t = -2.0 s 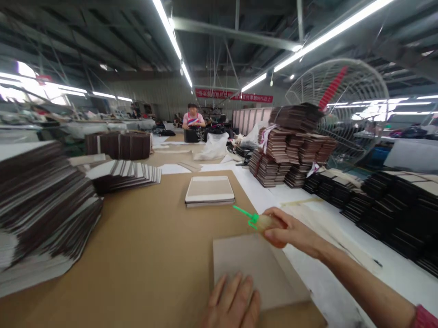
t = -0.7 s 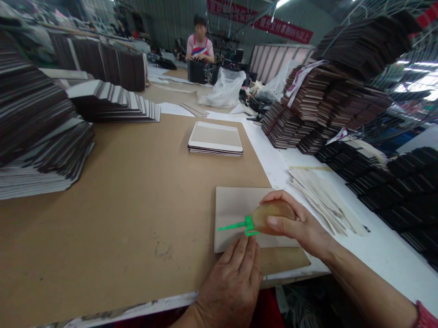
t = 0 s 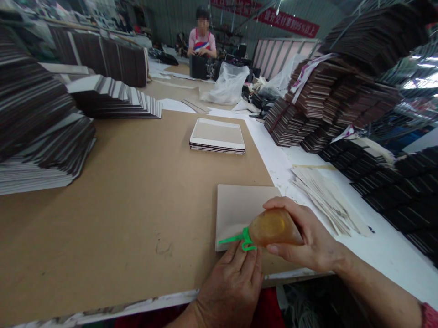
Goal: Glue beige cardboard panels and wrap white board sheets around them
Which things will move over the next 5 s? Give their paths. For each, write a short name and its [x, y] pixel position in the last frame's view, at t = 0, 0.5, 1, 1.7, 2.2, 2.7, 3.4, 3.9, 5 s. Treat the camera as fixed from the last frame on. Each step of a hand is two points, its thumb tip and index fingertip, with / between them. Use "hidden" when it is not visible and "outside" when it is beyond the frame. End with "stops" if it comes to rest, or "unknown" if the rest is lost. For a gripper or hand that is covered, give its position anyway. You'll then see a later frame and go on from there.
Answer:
amber glue bottle with green nozzle: [272, 229] [269, 230] [266, 228] [264, 214] [264, 202] [260, 184] [261, 177] [281, 178] [323, 186]
left hand: [262, 282]/[263, 252] [262, 280]/[263, 251] [262, 277]/[262, 252] [261, 272]/[263, 247] [262, 269]/[263, 247] [260, 265]/[263, 247] [258, 265]/[265, 247] [261, 267]/[265, 249] [256, 265]/[261, 247]
right hand: [268, 245]/[267, 210] [265, 242]/[262, 212] [263, 243]/[256, 211] [259, 228]/[257, 199] [257, 212]/[257, 188] [252, 192]/[255, 173] [255, 185]/[258, 168] [276, 186]/[278, 172] [316, 192]/[321, 179]

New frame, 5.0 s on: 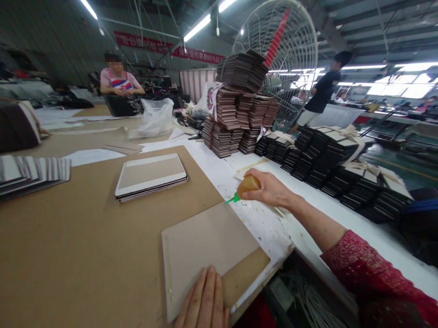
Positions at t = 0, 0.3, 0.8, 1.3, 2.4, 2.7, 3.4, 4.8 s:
amber glue bottle with green nozzle: [247, 187] [249, 187] [257, 193] [266, 201] [249, 185] [247, 184] [263, 197] [278, 212]
right hand: [243, 195]/[245, 181] [245, 195]/[246, 182] [253, 203]/[253, 187] [264, 213]/[260, 196] [246, 195]/[246, 181] [245, 194]/[244, 180] [261, 209]/[257, 193] [279, 226]/[270, 207]

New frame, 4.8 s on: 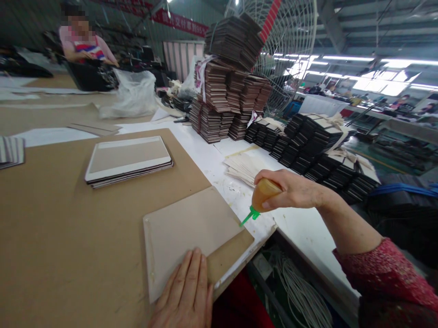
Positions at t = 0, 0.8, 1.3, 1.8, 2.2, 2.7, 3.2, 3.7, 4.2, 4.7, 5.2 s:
amber glue bottle with green nozzle: [265, 195] [249, 181] [247, 179] [252, 182] [243, 176] [238, 173] [227, 175] [216, 176] [185, 185] [172, 189] [193, 180]
right hand: [265, 207]/[257, 190] [246, 193]/[244, 176] [243, 190]/[243, 173] [248, 193]/[246, 177] [238, 186]/[238, 170] [234, 182]/[235, 166] [222, 184]/[223, 166] [213, 186]/[213, 169] [181, 199]/[181, 178] [166, 204]/[167, 180] [188, 193]/[189, 174]

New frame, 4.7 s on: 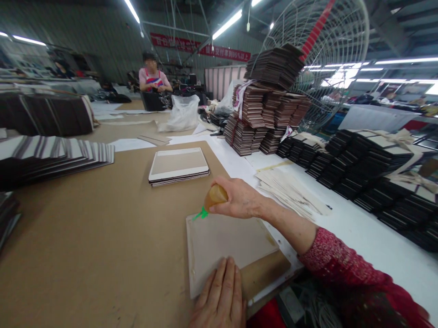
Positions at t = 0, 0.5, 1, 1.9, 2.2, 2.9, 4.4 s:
amber glue bottle with green nozzle: [216, 198] [232, 192] [269, 188] [285, 196] [287, 199] [310, 220] [228, 239]
left hand: [237, 293]/[239, 270] [238, 293]/[240, 270] [238, 294]/[238, 269] [237, 296]/[238, 271] [237, 297]/[239, 271] [240, 299]/[241, 273] [243, 303]/[238, 277]
right hand: [210, 210]/[212, 189] [229, 204]/[229, 186] [265, 196]/[267, 182] [279, 206]/[279, 190] [281, 210]/[281, 192] [305, 232]/[302, 213] [224, 256]/[223, 227]

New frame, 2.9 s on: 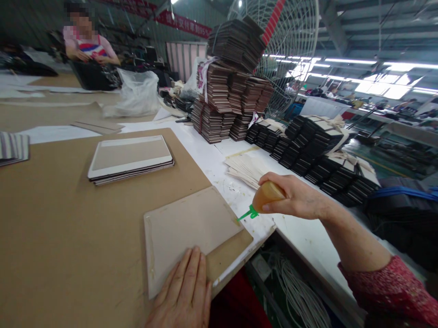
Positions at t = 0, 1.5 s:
amber glue bottle with green nozzle: [267, 197] [187, 228]
right hand: [263, 208]/[262, 191] [182, 247]/[182, 217]

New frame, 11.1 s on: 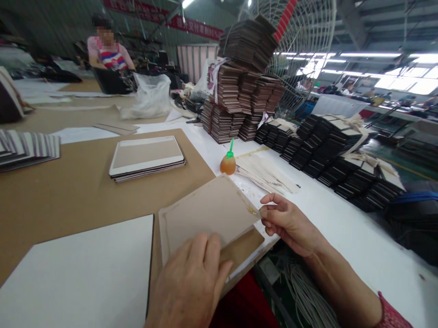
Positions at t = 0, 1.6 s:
white board sheet: [86, 278] [23, 318]
right hand: [259, 212]/[265, 202] outside

